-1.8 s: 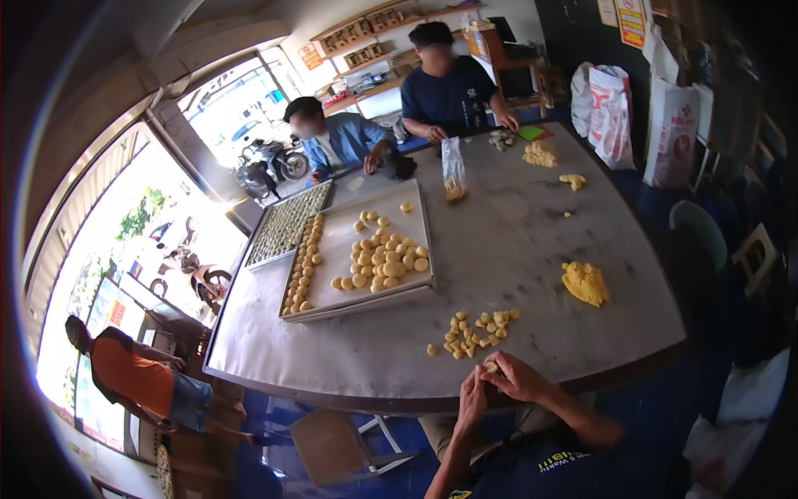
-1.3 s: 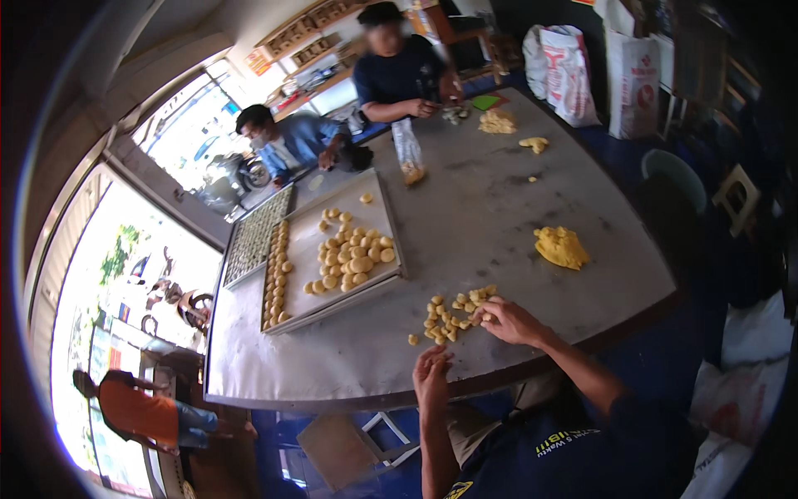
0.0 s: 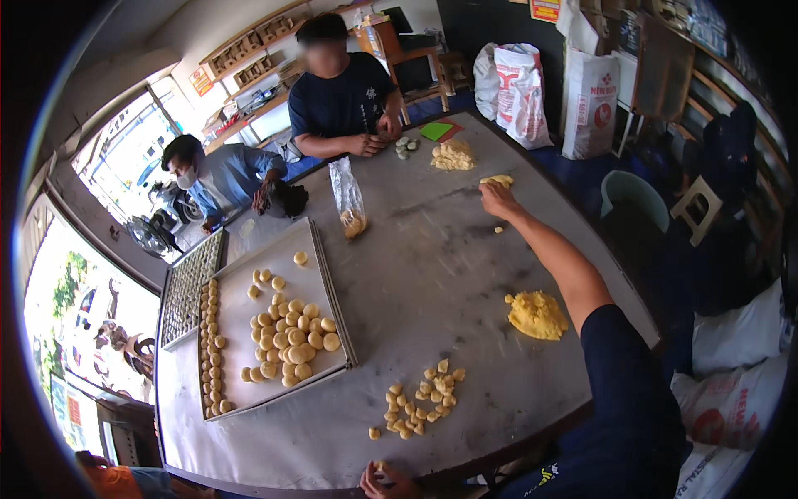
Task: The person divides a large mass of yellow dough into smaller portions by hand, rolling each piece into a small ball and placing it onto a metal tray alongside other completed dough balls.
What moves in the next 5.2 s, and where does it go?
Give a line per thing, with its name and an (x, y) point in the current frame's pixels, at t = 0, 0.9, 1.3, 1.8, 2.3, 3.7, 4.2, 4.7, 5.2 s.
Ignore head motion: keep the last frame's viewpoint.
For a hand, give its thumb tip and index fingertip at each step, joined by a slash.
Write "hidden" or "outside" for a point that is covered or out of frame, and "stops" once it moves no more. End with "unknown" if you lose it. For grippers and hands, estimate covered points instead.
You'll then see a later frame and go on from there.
ragged pale dough lump: (501, 182) hidden hidden (495, 168) (480, 373) (488, 368) stops
left hand: (384, 468)/(368, 464) (399, 468)/(375, 465) (395, 464)/(371, 461) (389, 460)/(370, 459) (386, 459)/(375, 451) (377, 457)/(376, 454) (376, 458)/(376, 456) (376, 458)/(375, 454) (442, 385)/(434, 378)
right hand: (485, 196)/(485, 193) (484, 164)/(486, 154) (487, 165)/(488, 156) (505, 163)/(497, 165) (488, 362)/(479, 352) (502, 366)/(490, 357) (506, 350)/(502, 341) (468, 363)/(464, 355) (453, 358)/(446, 354)

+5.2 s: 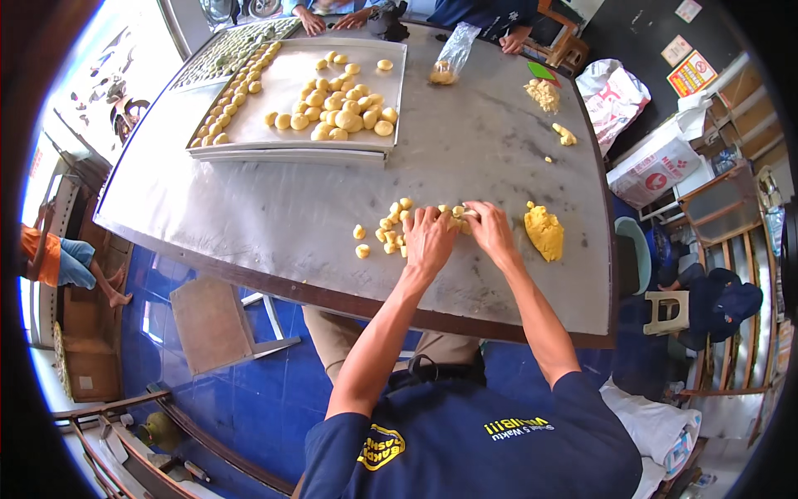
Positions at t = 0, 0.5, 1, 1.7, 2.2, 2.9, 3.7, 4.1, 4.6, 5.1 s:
small yellow dough ball: hidden (448, 286) (449, 283) (449, 283) (449, 283) (449, 283) (449, 283) (449, 283) (448, 286) (422, 277)
small oblong dough piece: hidden hidden hidden hidden hidden hidden hidden (380, 267) (377, 266) (475, 266)
left hand: (451, 229)/(450, 218) (454, 287)/(450, 267) (362, 260)/(359, 259) (365, 263)/(363, 264) (366, 263)/(364, 265) (428, 250)/(424, 241) (391, 270)/(393, 260) (375, 271)/(379, 264) (381, 273)/(385, 268) (449, 277)/(439, 265)
right hand: (472, 215)/(469, 208) (461, 228)/(459, 224) (453, 205)/(449, 201) (434, 221)/(429, 222) (436, 236)/(433, 233) (502, 248)/(500, 240) (461, 232)/(456, 229) (446, 246)/(443, 247) (453, 287)/(447, 283) (477, 270)/(472, 261)

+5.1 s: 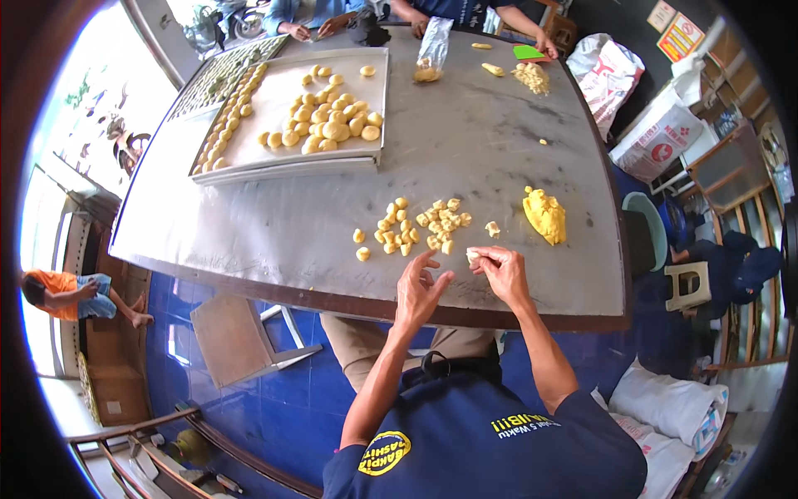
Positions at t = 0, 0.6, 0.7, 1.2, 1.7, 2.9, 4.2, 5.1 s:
small yellow dough ball: (422, 272) (386, 265) (378, 277) hidden hidden hidden hidden hidden
small oblong dough piece: (473, 256) (469, 265) (468, 267) (465, 275) stops
small yellow dough ball: hidden hidden hidden hidden hidden hidden (392, 278) (443, 284)
left hand: (447, 269)/(437, 259) (381, 264)/(394, 265) (376, 268)/(386, 270) (440, 280)/(432, 263) (371, 264)/(361, 252) (374, 264)/(363, 259) (394, 276)/(398, 263) (410, 239)/(405, 231)
right hand: (476, 260)/(470, 251) (487, 237)/(482, 224) (494, 234)/(491, 222) (495, 237)/(494, 225) (423, 231)/(417, 227) (411, 216)/(412, 211) (508, 235)/(512, 219) (506, 226)/(503, 219)

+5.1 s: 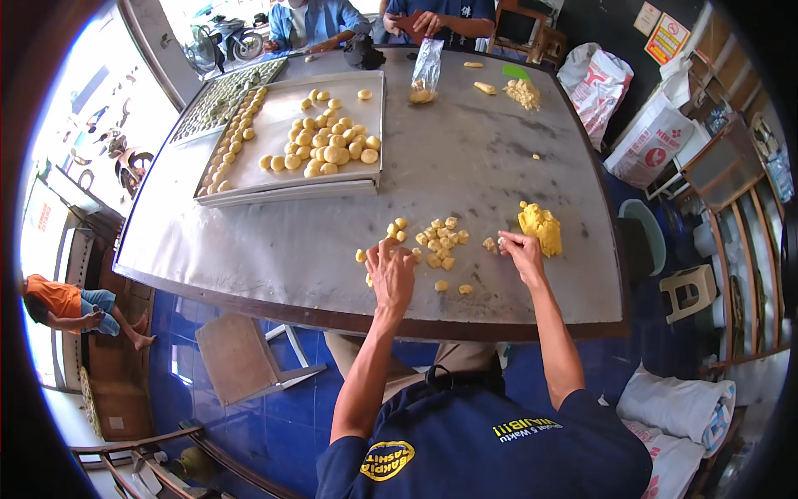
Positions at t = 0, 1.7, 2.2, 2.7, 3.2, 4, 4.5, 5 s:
small yellow dough ball: hidden hidden hidden hidden hidden hidden (467, 223) (462, 195)
left hand: (410, 258)/(405, 250) (419, 258)/(411, 252) (419, 241)/(417, 239) (439, 230)/(442, 230) (459, 214)/(454, 217) (435, 208)/(434, 205) (435, 214)/(441, 216) (420, 224)/(422, 222)
right hand: (503, 242)/(500, 234) (472, 218)/(473, 213) (465, 219)/(451, 208) (477, 211)/(470, 198) (486, 216)/(483, 212) (479, 231)/(474, 221) (472, 225)/(466, 216) (461, 203)/(463, 201)

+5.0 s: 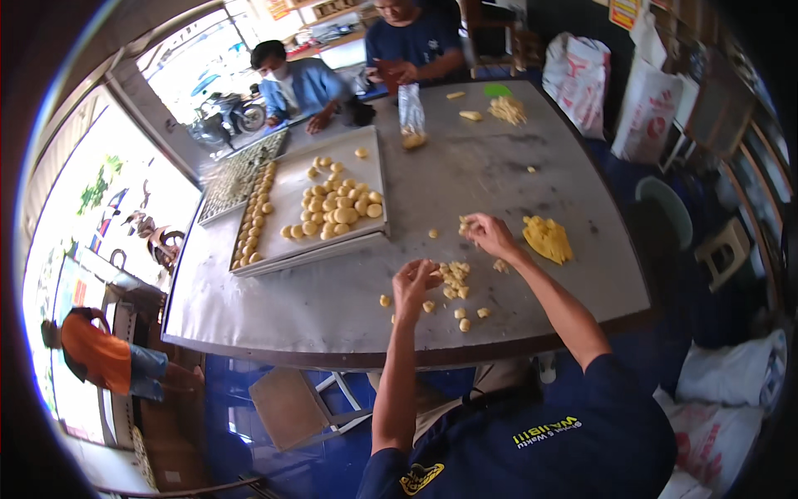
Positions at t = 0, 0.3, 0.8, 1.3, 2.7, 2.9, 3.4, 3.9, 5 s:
small yellow dough ball: (465, 226) (484, 241) stops
left hand: (429, 261)/(433, 259) (435, 264)/(433, 262) (450, 268)/(446, 258) (436, 245)/(441, 241) (446, 256)/(445, 257) (441, 262)/(432, 252) (431, 270)/(431, 267) (411, 291)/(424, 294) (448, 282)/(441, 272)
right hand: (466, 233)/(468, 230) (469, 270)/(460, 256) (490, 276)/(484, 272) (481, 262)/(476, 256) (482, 274)/(472, 266) (478, 285)/(473, 275) (484, 277)/(477, 276) (468, 279)/(447, 263) (488, 301)/(483, 300)

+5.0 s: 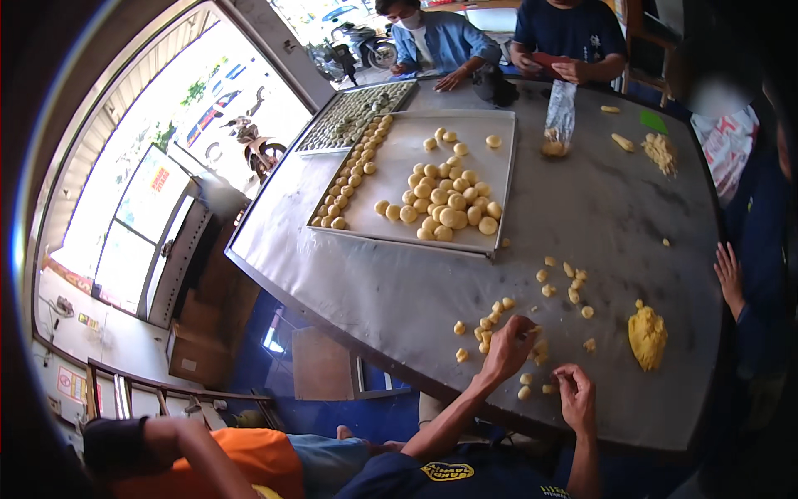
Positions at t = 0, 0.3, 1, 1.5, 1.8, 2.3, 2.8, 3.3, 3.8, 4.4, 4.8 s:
small yellow dough ball: (525, 378) (525, 378) (525, 378) (525, 378) (525, 378) (525, 378) (525, 378) (525, 378) (525, 378) (527, 384) (540, 360)
small yellow dough piece: hidden hidden hidden hidden hidden (517, 346) (521, 316) hidden hidden hidden hidden
left hand: (534, 336)/(532, 321) (521, 326)/(526, 329) (514, 341)/(518, 337) (533, 342)/(528, 317) (534, 352)/(534, 338) (513, 342)/(521, 337) (515, 316)/(526, 310) (449, 149)/(454, 145) (512, 294)/(506, 287) (530, 379)/(525, 371) (545, 366)/(543, 353)
right hand: (562, 377)/(557, 372) (563, 355)/(569, 339) (554, 372)/(534, 343) (562, 363)/(555, 350) (570, 361)/(571, 346) (568, 368)/(569, 354) (563, 373)/(562, 365) (569, 386)/(568, 376) (580, 340)/(595, 314) (552, 376)/(552, 370) (560, 374)/(563, 365)

